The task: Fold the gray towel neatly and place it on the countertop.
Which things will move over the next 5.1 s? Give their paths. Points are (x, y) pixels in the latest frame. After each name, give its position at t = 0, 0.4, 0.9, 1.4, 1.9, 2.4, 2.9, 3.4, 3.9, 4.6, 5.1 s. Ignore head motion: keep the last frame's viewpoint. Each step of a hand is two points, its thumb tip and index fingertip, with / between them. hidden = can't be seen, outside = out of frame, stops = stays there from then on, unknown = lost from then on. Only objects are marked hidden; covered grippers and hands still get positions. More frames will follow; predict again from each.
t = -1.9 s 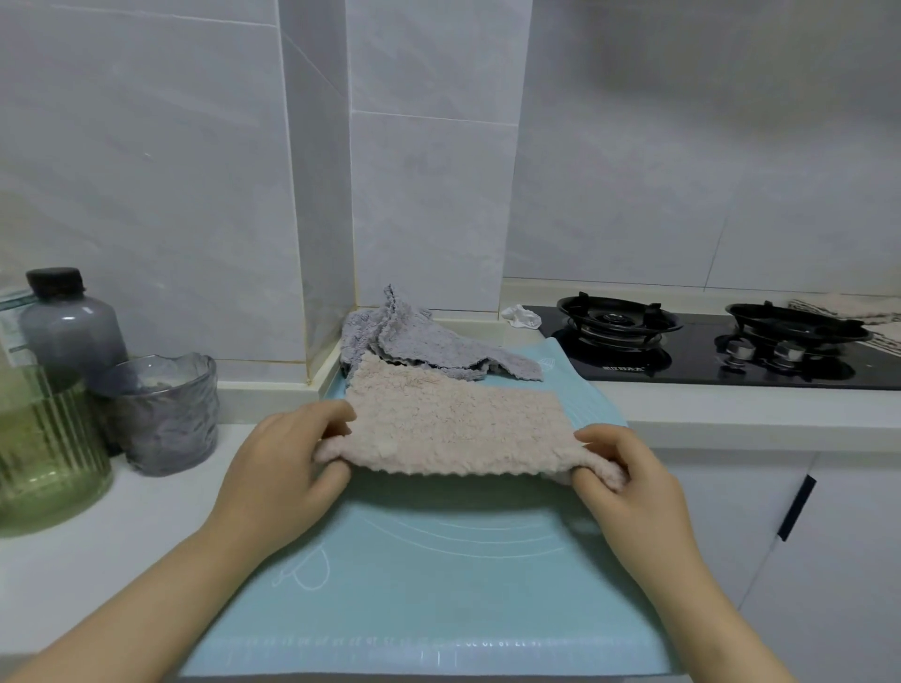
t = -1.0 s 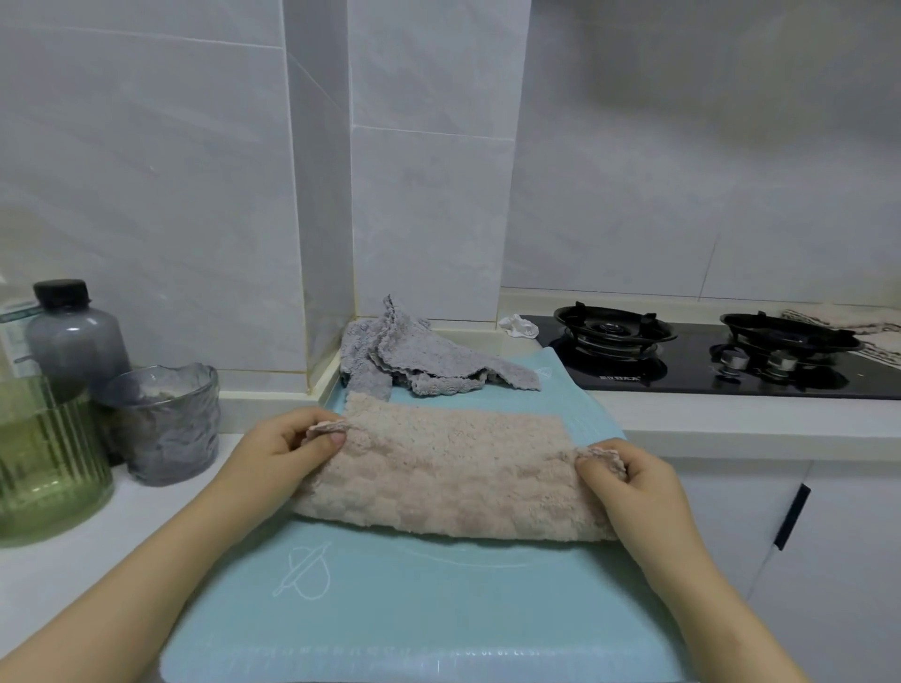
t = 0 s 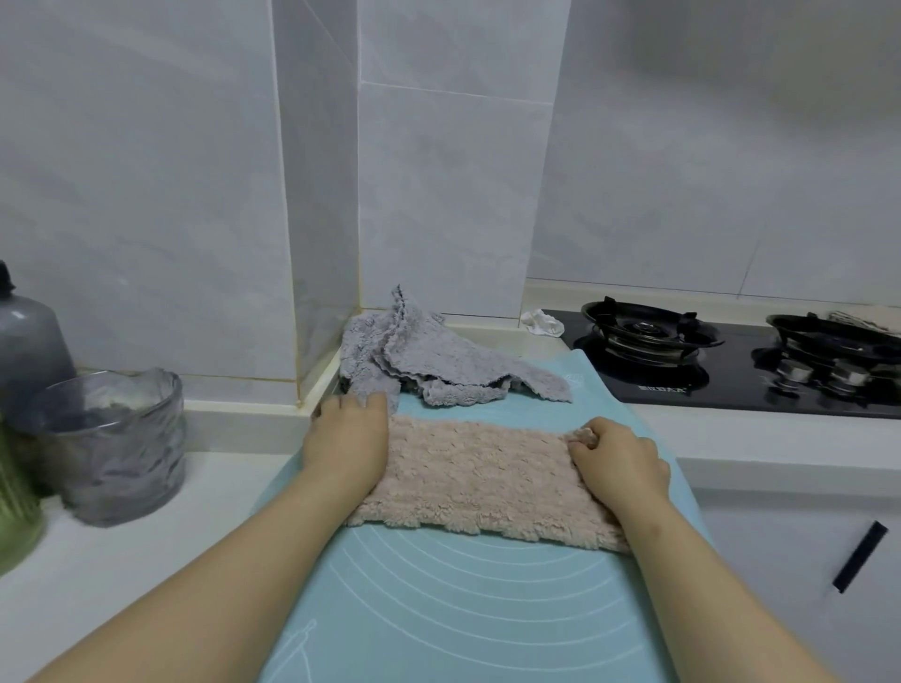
beige textured towel: (481, 479) (479, 479) (462, 458) (465, 440) (498, 465) (493, 492) (508, 478) (496, 474) (473, 475) (418, 464) (412, 463)
left hand: (355, 420)/(366, 397) (384, 407)/(381, 401) (369, 369)/(364, 364) (341, 339)/(341, 333) (371, 374)/(377, 364) (388, 452)/(393, 442) (464, 439)/(458, 389) (488, 498)/(489, 446) (444, 377)/(442, 364) (401, 440)/(399, 414) (380, 457)/(378, 415)
right hand: (580, 434)/(576, 446) (589, 446)/(575, 437) (581, 433)/(585, 430) (591, 403)/(613, 385) (623, 390)/(624, 386) (604, 460)/(606, 430) (594, 451)/(621, 432) (609, 462)/(613, 419) (513, 418)/(513, 379) (482, 434)/(473, 413) (465, 491)/(435, 442)

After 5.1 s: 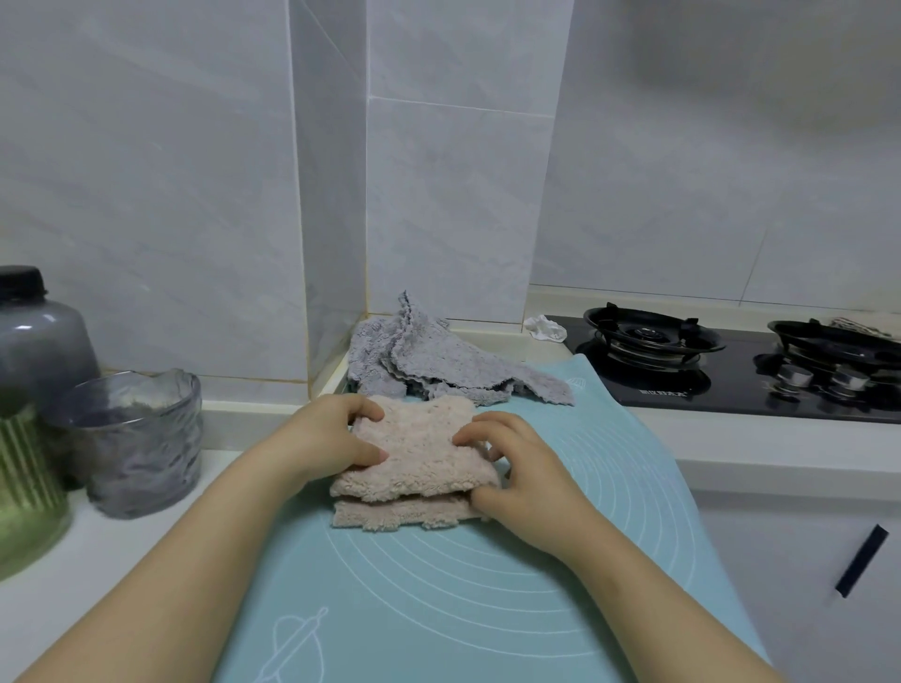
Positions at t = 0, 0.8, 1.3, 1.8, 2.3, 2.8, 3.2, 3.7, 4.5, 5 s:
beige textured towel: (418, 462) (424, 471) (430, 472) (425, 475) (424, 477) (429, 466) (441, 443) (449, 438) (812, 400) outside
left hand: (387, 456)/(386, 415) (424, 436)/(413, 398) (418, 428)/(413, 407) (421, 448)/(407, 413) (421, 448)/(406, 411) (421, 449)/(394, 414) (436, 428)/(398, 378) (425, 407)/(413, 364) (791, 360)/(767, 326) outside
right hand: (469, 488)/(440, 441) (438, 438)/(441, 398) (454, 429)/(451, 391) (431, 457)/(442, 423) (429, 453)/(443, 417) (443, 455)/(463, 392) (463, 435)/(483, 364) (478, 426)/(498, 377) (858, 401)/(831, 385) outside

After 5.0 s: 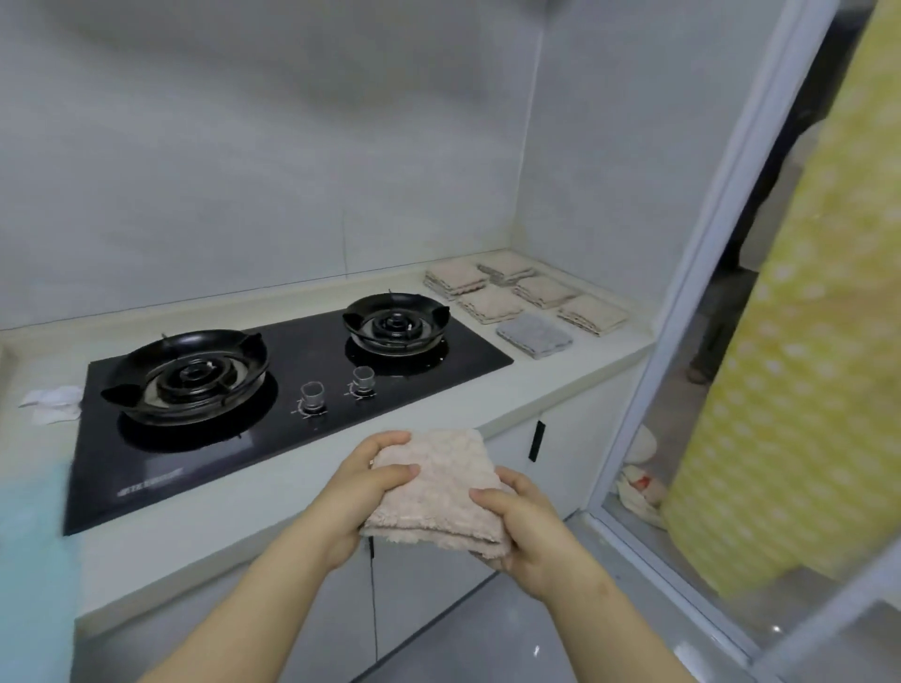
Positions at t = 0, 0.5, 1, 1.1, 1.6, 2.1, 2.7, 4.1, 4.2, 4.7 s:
beige textured towel: (438, 489) (508, 337) (525, 294) (536, 289) (554, 273) (550, 278) hidden hidden hidden hidden
left hand: (416, 472)/(416, 439) (496, 328)/(492, 309) (512, 290)/(508, 281) (524, 288)/(519, 277) (547, 275)/(537, 266) (549, 279)/(528, 278) (459, 330)/(458, 323) outside outside outside
right hand: (465, 500)/(470, 472) (529, 341)/(531, 325) (540, 297)/(541, 283) (549, 288)/(553, 278) (565, 272)/(560, 266) (556, 277)/(553, 270) (474, 321)/(473, 322) outside outside outside

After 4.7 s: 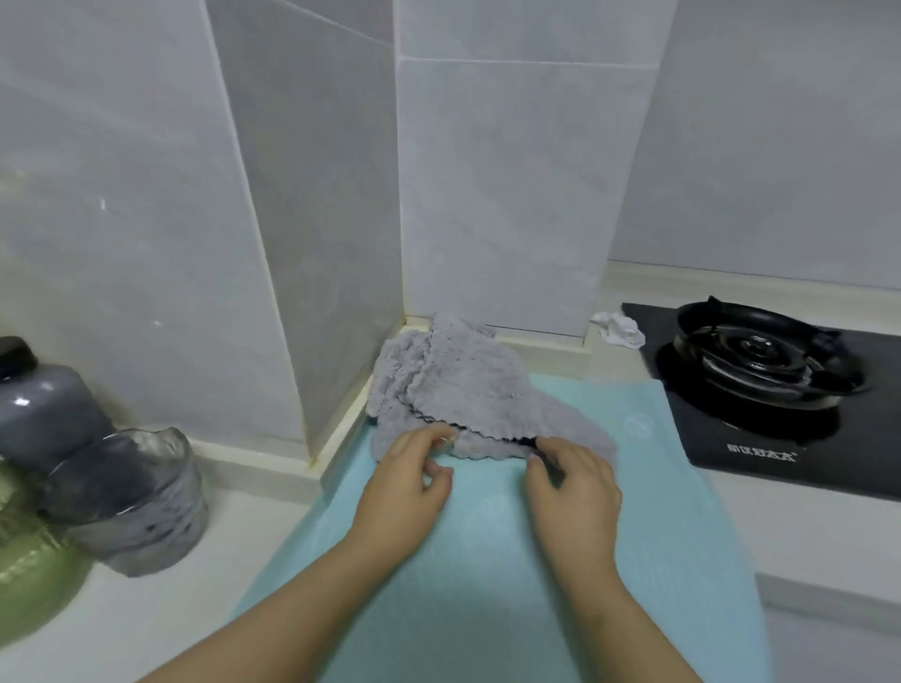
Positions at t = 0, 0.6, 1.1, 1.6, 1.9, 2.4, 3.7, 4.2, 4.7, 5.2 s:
gray textured towel: (490, 401) (475, 505) (449, 518) (453, 536) (458, 544) (489, 554) (485, 544) (481, 570) (482, 557) (479, 527)
left hand: (445, 460)/(457, 423) (427, 523)/(425, 552) (424, 473)/(423, 458) (416, 506)/(405, 521) (430, 508)/(424, 477) (423, 493)/(428, 487) (377, 516)/(369, 496) (465, 627)/(439, 600) (381, 614)/(427, 604) (366, 527)/(385, 530)
right hand: (536, 456)/(534, 432) (517, 564)/(524, 577) (468, 533)/(491, 537) (488, 538)/(476, 476) (503, 534)/(496, 525) (545, 544)/(559, 582) (555, 545)/(553, 502) (477, 591)/(495, 599) (470, 662)/(465, 658) (555, 644)/(541, 593)

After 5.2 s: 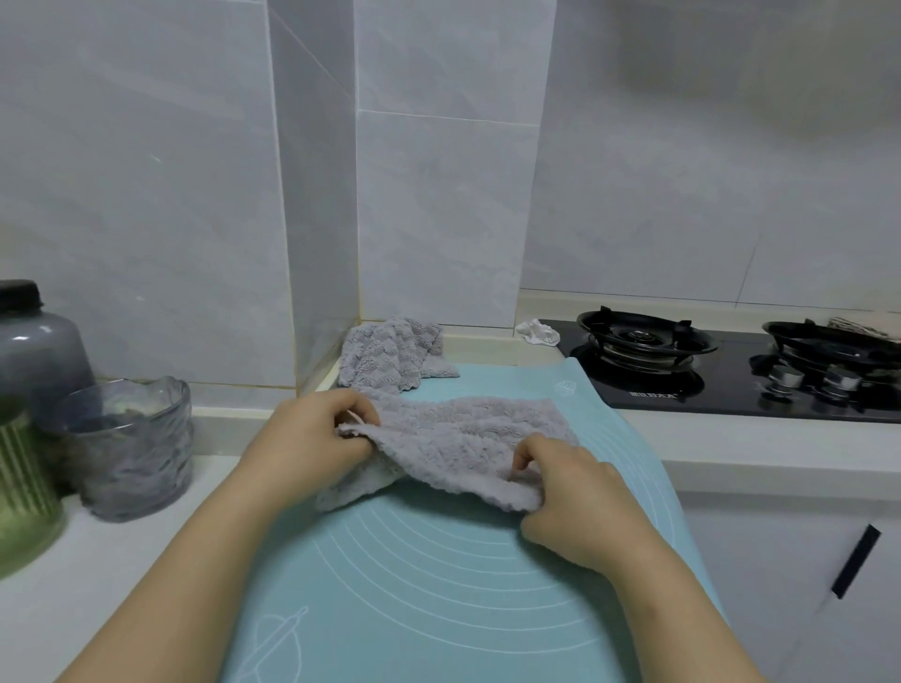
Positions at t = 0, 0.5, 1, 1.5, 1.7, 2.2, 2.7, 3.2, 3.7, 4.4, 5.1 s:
gray textured towel: (453, 448) (466, 432) (469, 483) (467, 449) (465, 443) (464, 460) (449, 443) (447, 442) (442, 441) (442, 434) (457, 422)
left hand: (363, 435)/(383, 426) (355, 391)/(360, 382) (392, 476)/(397, 464) (372, 373)/(375, 368) (374, 366)/(375, 362) (367, 404)/(368, 396) (381, 371)/(367, 368) (382, 377)/(365, 363) (383, 377)/(364, 364) (371, 347)/(363, 341) (368, 344)/(359, 341)
right hand: (528, 500)/(513, 459) (580, 409)/(580, 410) (594, 432)/(623, 455) (576, 385)/(588, 409) (563, 390)/(570, 414) (537, 429)/(559, 423) (555, 419)/(556, 405) (553, 407)/(562, 391) (528, 428)/(523, 412) (537, 423)/(534, 387) (553, 388)/(562, 357)

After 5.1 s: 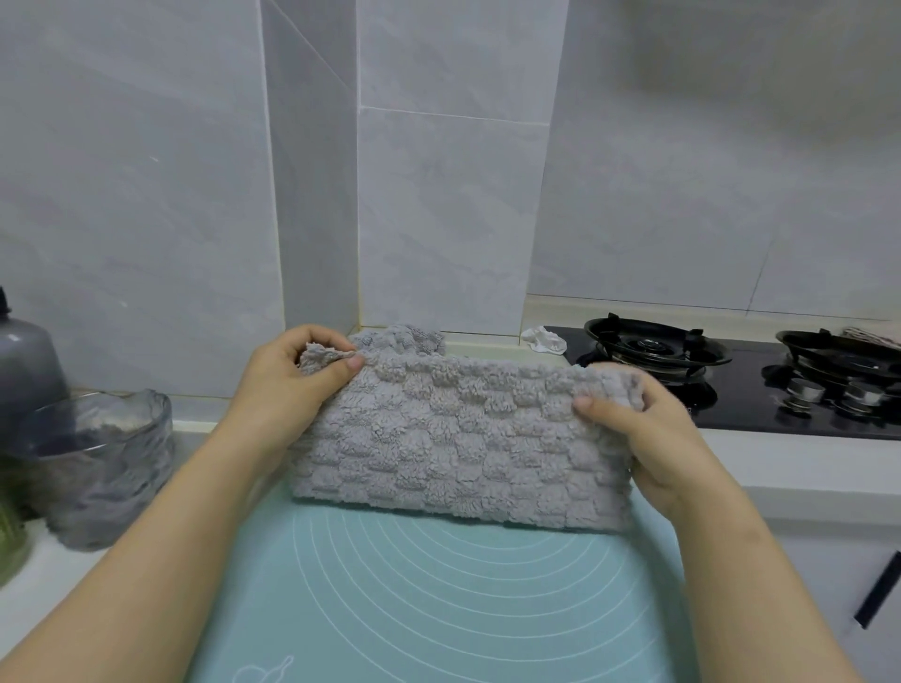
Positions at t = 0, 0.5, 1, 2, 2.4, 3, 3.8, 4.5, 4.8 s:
gray textured towel: (462, 442) (477, 515) (476, 489) (486, 492) (465, 486) (427, 486) (411, 486) (415, 494) (409, 495)
left hand: (367, 356)/(356, 353) (384, 420)/(369, 408) (368, 414)/(377, 398) (463, 489)/(459, 440) (427, 387)/(432, 389) (426, 420)/(412, 420) (377, 389)/(382, 366) (401, 458)/(396, 425) (397, 459)/(390, 426)
right hand: (566, 405)/(576, 373) (573, 446)/(578, 427) (595, 436)/(570, 406) (593, 452)/(597, 432) (528, 398)/(537, 360) (493, 396)/(487, 393) (463, 421)/(455, 387) (435, 449)/(429, 409) (423, 467)/(425, 429)

